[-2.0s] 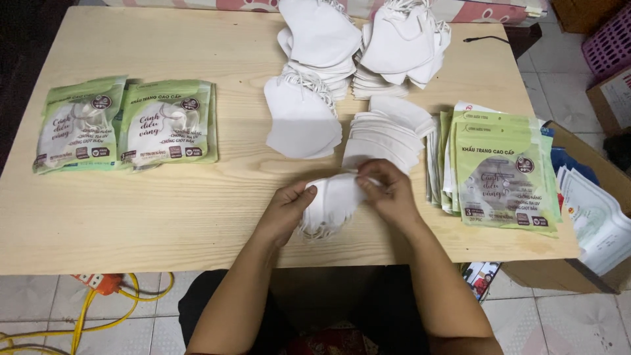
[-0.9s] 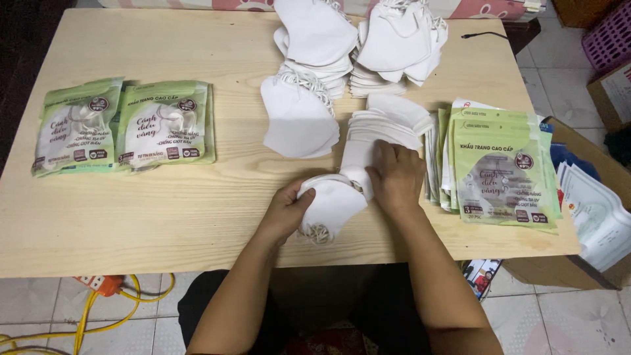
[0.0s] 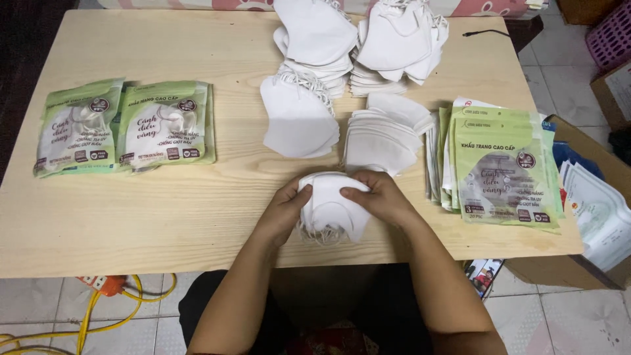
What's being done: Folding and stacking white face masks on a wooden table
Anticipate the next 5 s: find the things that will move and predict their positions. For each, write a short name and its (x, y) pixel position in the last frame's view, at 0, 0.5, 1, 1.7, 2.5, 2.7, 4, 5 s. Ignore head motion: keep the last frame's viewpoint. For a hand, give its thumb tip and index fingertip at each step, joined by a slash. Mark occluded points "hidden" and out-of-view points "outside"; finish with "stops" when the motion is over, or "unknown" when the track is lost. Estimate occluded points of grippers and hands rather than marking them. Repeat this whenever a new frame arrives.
white face mask: (340, 205) (333, 204) (334, 202) (328, 198) hidden hidden hidden hidden
white face mask: hidden (376, 152) (370, 158) (379, 152) (334, 206) (335, 205) hidden hidden
white face mask: hidden hidden hidden hidden (376, 153) (366, 154) (341, 207) (342, 211)
left hand: (309, 185)/(317, 173) (318, 187)/(324, 182) (315, 186)/(321, 180) (307, 184)/(313, 173) (317, 187)/(321, 178) (316, 188)/(322, 179) (309, 179)/(320, 176) (327, 194)/(332, 177)
right hand: (340, 189)/(345, 189) (336, 187)/(341, 177) (386, 157)/(392, 150) (414, 149)/(412, 144) (346, 187)/(346, 182) (369, 161)/(380, 148) (345, 190)/(349, 181) (385, 156)/(394, 142)

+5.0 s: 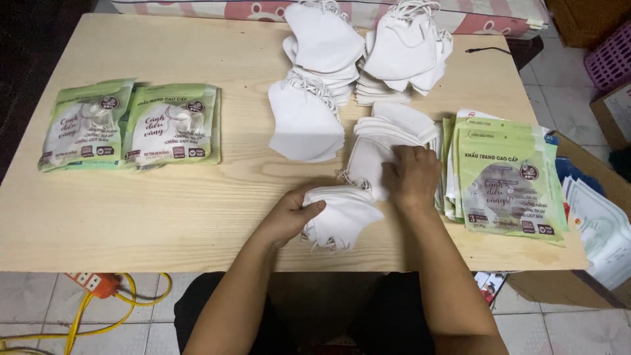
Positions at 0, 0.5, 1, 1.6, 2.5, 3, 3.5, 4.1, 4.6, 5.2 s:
stack of white face masks: (338, 216) (334, 206) (318, 201) (333, 208) (337, 210) (339, 209) (321, 205) (337, 207) (330, 206) (336, 208)
white face mask: (344, 216) (337, 203) hidden hidden hidden hidden hidden hidden hidden hidden
white face mask: (372, 166) (380, 161) (379, 183) (344, 203) (343, 208) (344, 209) hidden hidden hidden hidden
white face mask: hidden hidden hidden (372, 157) (372, 157) (374, 164) (364, 195) (343, 202) (349, 196) (339, 205)
left hand: (330, 198)/(335, 182) (320, 194)/(327, 175) (310, 187)/(316, 183) (318, 186)/(324, 192) (322, 192)/(326, 193) (326, 193)/(330, 193) (317, 189)/(320, 182) (313, 181)/(327, 180) (314, 183)/(323, 178) (325, 189)/(330, 177)
right hand: (389, 165)/(398, 150) (401, 158)/(403, 151) (397, 166)/(402, 150) (364, 184)/(367, 178) (377, 171)/(383, 157) (403, 156)/(408, 154) (387, 175)/(393, 164) (363, 187)/(365, 177) (372, 178)/(375, 168) (353, 188)/(355, 182)

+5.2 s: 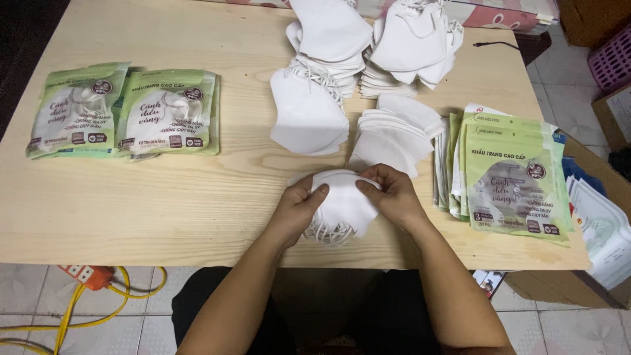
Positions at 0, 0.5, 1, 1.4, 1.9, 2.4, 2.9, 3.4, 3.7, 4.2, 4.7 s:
stack of white face masks: (340, 204) (337, 202) (329, 203) (337, 206) (339, 202) (334, 200) (334, 199) (338, 199) (338, 200) (328, 200) (337, 201)
white face mask: (381, 153) (374, 161) (373, 188) (347, 204) (344, 198) (337, 196) hidden hidden hidden hidden hidden
white face mask: hidden hidden hidden (386, 149) (379, 154) (406, 136) (342, 192) (342, 193) (343, 195) hidden hidden
white face mask: hidden hidden hidden hidden hidden hidden (385, 149) (381, 152) (381, 158) (370, 187) (341, 195)
left hand: (330, 184)/(335, 172) (316, 179)/(323, 168) (318, 179)/(323, 168) (322, 180)/(329, 170) (318, 181)/(323, 169) (313, 179)/(317, 168) (316, 174)/(318, 161) (320, 180)/(321, 169) (321, 181)/(323, 170) (321, 180)/(322, 168) (323, 183)/(320, 163)
right hand: (358, 183)/(360, 177) (393, 166)/(402, 159) (384, 169)/(390, 160) (359, 189)/(361, 181) (403, 160)/(416, 134) (434, 146)/(442, 147) (369, 182)/(373, 178) (400, 157)/(411, 140) (405, 158)/(410, 155) (387, 167)/(396, 159) (372, 171)/(374, 168)

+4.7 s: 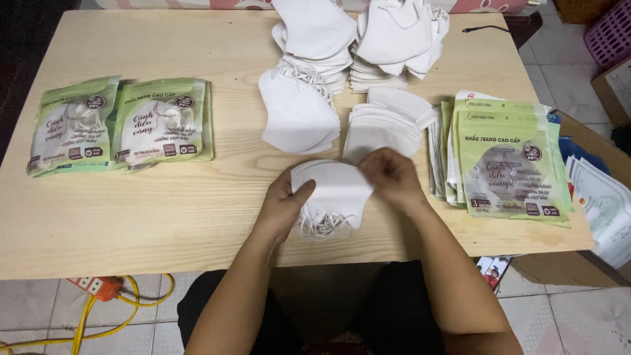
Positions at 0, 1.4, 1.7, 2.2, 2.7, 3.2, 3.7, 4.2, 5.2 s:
white face mask: hidden (365, 148) (361, 154) (376, 163) (343, 195) (338, 189) (329, 190) hidden hidden
white face mask: hidden hidden hidden hidden (375, 142) (375, 142) (381, 140) (338, 189) (335, 192)
left hand: (314, 180)/(310, 160) (307, 177)/(308, 175) (305, 177)/(307, 175) (311, 178)/(316, 167) (310, 182)/(320, 177) (307, 175)/(318, 168) (303, 176)/(311, 172) (301, 177)/(311, 173) (306, 171)/(315, 166)
right hand: (363, 164)/(365, 161) (376, 154)/(379, 147) (382, 154)/(390, 138) (405, 149)/(410, 142) (355, 173)/(356, 167) (387, 146)/(394, 135) (412, 137)/(416, 135) (359, 172)/(361, 168) (396, 148)/(401, 138)

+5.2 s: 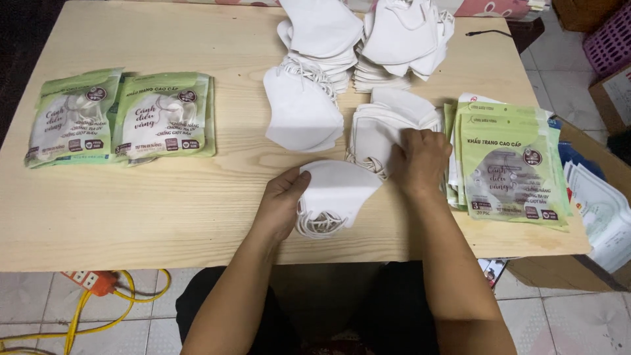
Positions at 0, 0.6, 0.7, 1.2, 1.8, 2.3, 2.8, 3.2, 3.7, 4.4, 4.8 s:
white face mask: (377, 144) (368, 168) (355, 176) (335, 185) (336, 188) (335, 189) hidden hidden hidden hidden hidden
white face mask: hidden hidden hidden (378, 137) (373, 140) (376, 145) (358, 182) (338, 190) (337, 189) hidden hidden
white face mask: hidden hidden hidden hidden hidden hidden hidden (378, 137) (373, 142) (391, 142) (342, 190)
right hand: (399, 148)/(405, 138) (382, 159)/(389, 151) (368, 165)/(374, 158) (345, 175)/(352, 173) (394, 147)/(405, 125) (402, 137)/(406, 136) (378, 168)/(385, 161) (359, 177)/(365, 172) (396, 150)/(403, 134) (428, 136)/(435, 135) (364, 173)/(368, 168)

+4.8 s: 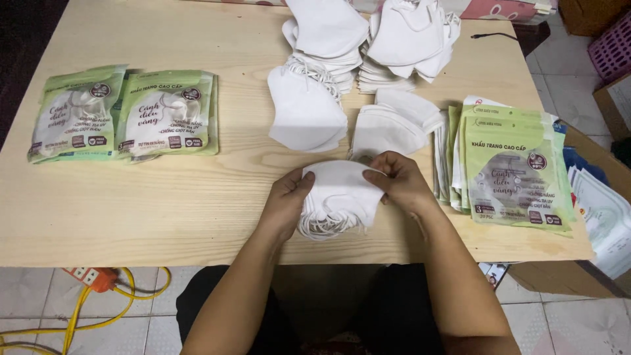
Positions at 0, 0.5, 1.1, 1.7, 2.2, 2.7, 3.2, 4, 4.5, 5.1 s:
white face mask: hidden (382, 134) (376, 142) (398, 142) (354, 190) (347, 192) (364, 188) (341, 196) (340, 192) hidden
white face mask: hidden hidden hidden hidden (386, 131) (386, 131) (386, 131) (382, 136) (399, 134) (351, 193)
right hand: (367, 174)/(371, 168) (372, 160)/(374, 158) (402, 143)/(406, 139) (440, 141)/(449, 137) (376, 173)/(380, 164) (370, 175)/(372, 168) (382, 168)/(385, 161) (401, 148)/(416, 125) (428, 136)/(437, 136) (371, 169)/(374, 163)

